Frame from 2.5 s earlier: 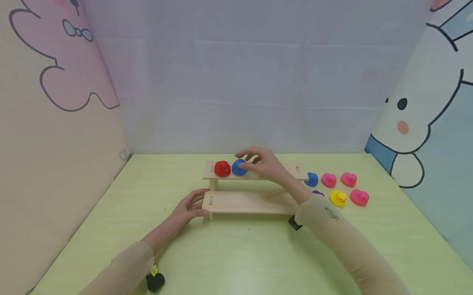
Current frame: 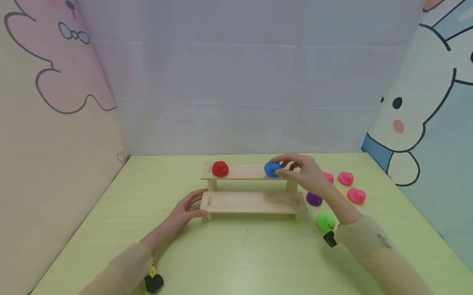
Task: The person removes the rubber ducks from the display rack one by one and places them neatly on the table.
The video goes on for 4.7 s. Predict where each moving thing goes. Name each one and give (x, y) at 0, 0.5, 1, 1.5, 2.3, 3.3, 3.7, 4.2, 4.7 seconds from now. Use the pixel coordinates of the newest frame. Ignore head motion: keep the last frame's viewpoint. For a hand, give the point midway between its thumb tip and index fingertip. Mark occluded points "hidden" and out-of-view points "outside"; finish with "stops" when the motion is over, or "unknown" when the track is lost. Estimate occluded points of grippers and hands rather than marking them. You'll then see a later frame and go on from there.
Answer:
blue rubber duck: (273, 170) (298, 176) (320, 184) (337, 192) (350, 205) (352, 221) stops
right hand: (273, 167) (299, 174) (322, 181) (340, 190) (353, 203) (352, 219) (353, 221) (352, 221) (352, 215)

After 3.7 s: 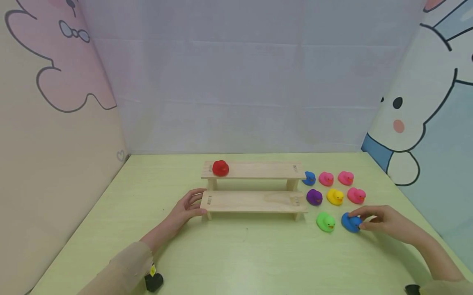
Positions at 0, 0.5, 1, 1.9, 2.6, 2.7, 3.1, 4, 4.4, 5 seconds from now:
right hand: (353, 220) (352, 221) (352, 215) (316, 190) (268, 173) (262, 172) (239, 168) (220, 168) (219, 168) (225, 167)

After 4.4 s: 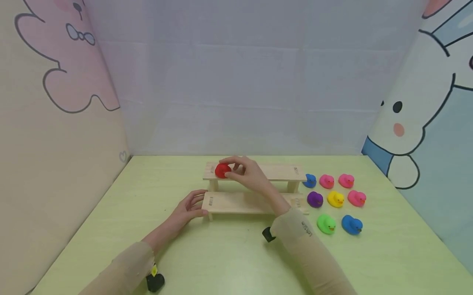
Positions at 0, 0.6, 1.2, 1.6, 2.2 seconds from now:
red rubber duck: (223, 170) (228, 170) (248, 176) (264, 183) (298, 197)
right hand: (221, 169) (227, 169) (248, 175) (264, 182) (299, 197)

